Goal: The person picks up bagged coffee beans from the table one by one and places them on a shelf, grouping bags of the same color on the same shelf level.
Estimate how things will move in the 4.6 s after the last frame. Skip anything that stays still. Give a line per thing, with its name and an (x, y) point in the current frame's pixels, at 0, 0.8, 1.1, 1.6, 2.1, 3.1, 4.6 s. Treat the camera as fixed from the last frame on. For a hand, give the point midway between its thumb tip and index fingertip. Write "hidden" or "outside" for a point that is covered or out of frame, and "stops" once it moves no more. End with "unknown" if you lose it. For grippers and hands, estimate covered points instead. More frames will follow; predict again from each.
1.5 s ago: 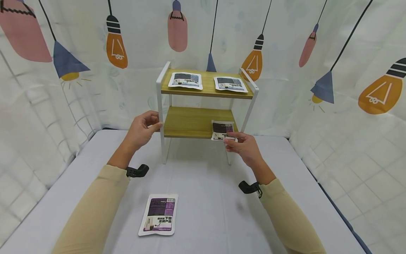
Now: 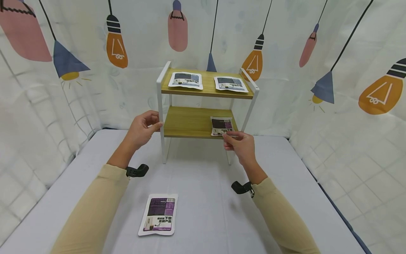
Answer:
right hand: (219, 134) (218, 133) (218, 133) (218, 133) (220, 134) (202, 162) (161, 205)

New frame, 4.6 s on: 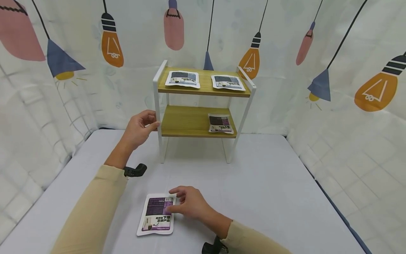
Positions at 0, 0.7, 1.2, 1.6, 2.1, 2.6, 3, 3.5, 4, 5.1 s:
purple and white coffee bean bag: (157, 214) (157, 214) (157, 214) (158, 214) (158, 214) (159, 212) (162, 209) (162, 210) (163, 209) (168, 204)
right hand: (159, 205) (153, 211) (153, 212) (153, 211) (155, 211) (155, 210) (155, 210) (156, 211) (155, 211) (162, 204)

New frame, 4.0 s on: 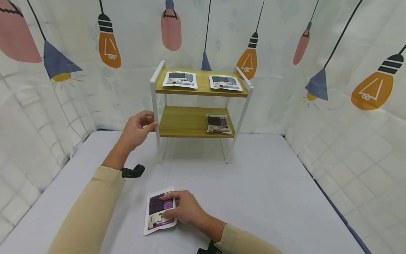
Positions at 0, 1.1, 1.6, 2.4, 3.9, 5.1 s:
purple and white coffee bean bag: (161, 210) (167, 205) (170, 202) (173, 196) (179, 174) (178, 152)
right hand: (154, 211) (161, 205) (164, 202) (168, 198) (174, 174) (175, 153)

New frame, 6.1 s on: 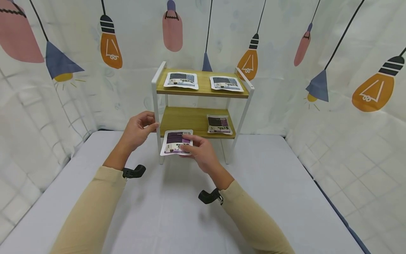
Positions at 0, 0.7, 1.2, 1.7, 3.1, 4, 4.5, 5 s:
purple and white coffee bean bag: (177, 142) (177, 139) (176, 139) (176, 137) (177, 133) (177, 131) (177, 129) (177, 128)
right hand: (174, 142) (171, 141) (170, 142) (170, 142) (170, 138) (171, 136) stops

